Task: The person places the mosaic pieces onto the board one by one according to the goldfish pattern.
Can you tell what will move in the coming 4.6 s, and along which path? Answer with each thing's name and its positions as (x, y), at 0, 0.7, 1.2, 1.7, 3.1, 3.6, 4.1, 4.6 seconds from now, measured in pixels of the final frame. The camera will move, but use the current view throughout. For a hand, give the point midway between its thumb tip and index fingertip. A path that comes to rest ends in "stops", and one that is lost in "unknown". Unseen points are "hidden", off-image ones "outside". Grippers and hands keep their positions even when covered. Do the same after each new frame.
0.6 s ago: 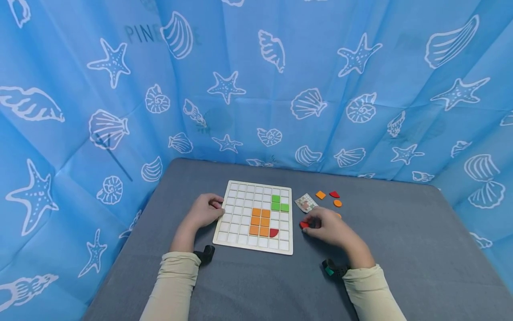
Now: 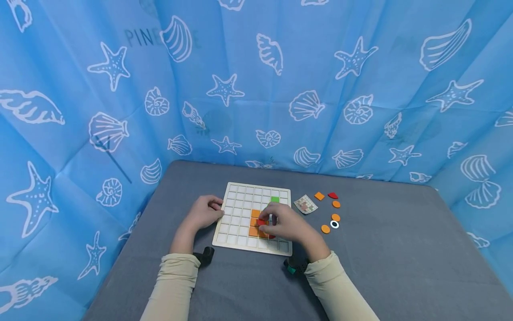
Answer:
red quarter-circle tile: (261, 223) (244, 228) stops
right hand: (264, 225) (247, 230) (247, 232) (248, 230) (343, 221) (339, 224) (336, 224) (333, 224)

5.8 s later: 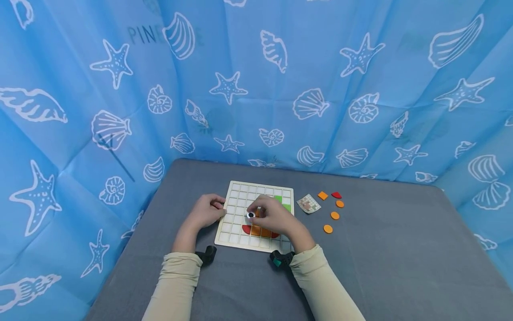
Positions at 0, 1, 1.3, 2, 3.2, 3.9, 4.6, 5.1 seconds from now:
right hand: (252, 217) (252, 218) (252, 219) (253, 216) (324, 190) (327, 194) stops

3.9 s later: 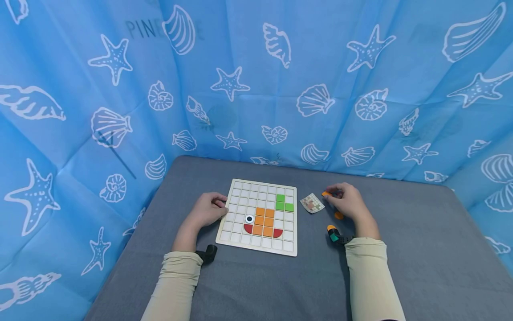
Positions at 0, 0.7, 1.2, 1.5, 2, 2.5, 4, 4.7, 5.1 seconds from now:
orange square tile: (325, 194) (326, 194) (326, 194) (325, 193) (298, 191) (258, 204) (251, 210) stops
right hand: (331, 194) (331, 195) (332, 195) (331, 194) (303, 192) (262, 204) (255, 210) (258, 208) (282, 193)

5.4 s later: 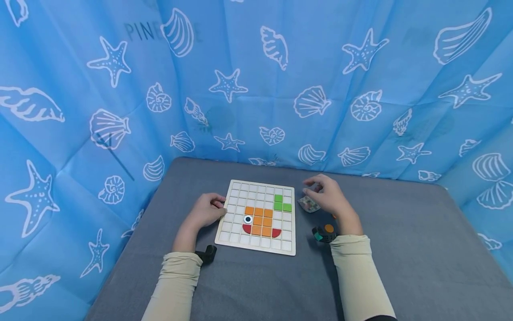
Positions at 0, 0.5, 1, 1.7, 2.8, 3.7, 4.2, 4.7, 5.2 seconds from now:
red quarter-circle tile: (337, 194) (337, 193) (336, 193) (337, 193) (310, 185) (257, 196) (256, 197) (252, 203) (251, 204)
right hand: (310, 187) (340, 190) (340, 193) (341, 196) (311, 187) (258, 200) (256, 201) stops

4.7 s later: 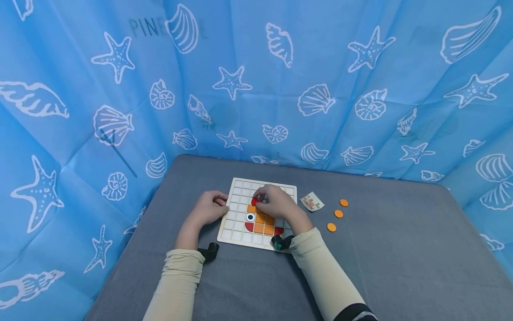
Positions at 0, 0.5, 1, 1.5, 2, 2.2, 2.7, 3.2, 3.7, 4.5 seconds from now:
right hand: (259, 203) (257, 201) (256, 202) (256, 202) (259, 202) (266, 198) (306, 204) (333, 222) (335, 228) (332, 229)

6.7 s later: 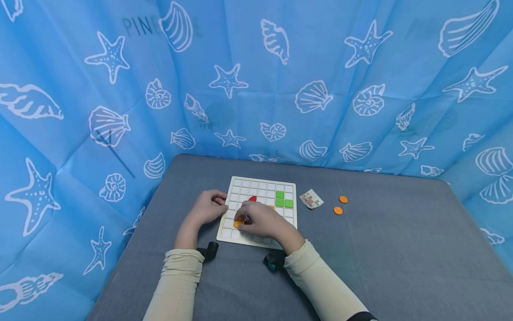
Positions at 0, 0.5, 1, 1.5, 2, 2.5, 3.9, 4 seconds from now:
orange round tile: (343, 199) (343, 199) (343, 199) (343, 199) (343, 199) (343, 199) (231, 212) (230, 212)
right hand: (241, 225) (267, 203) (330, 188) (348, 197) (347, 199) (347, 199) (234, 213) (234, 214)

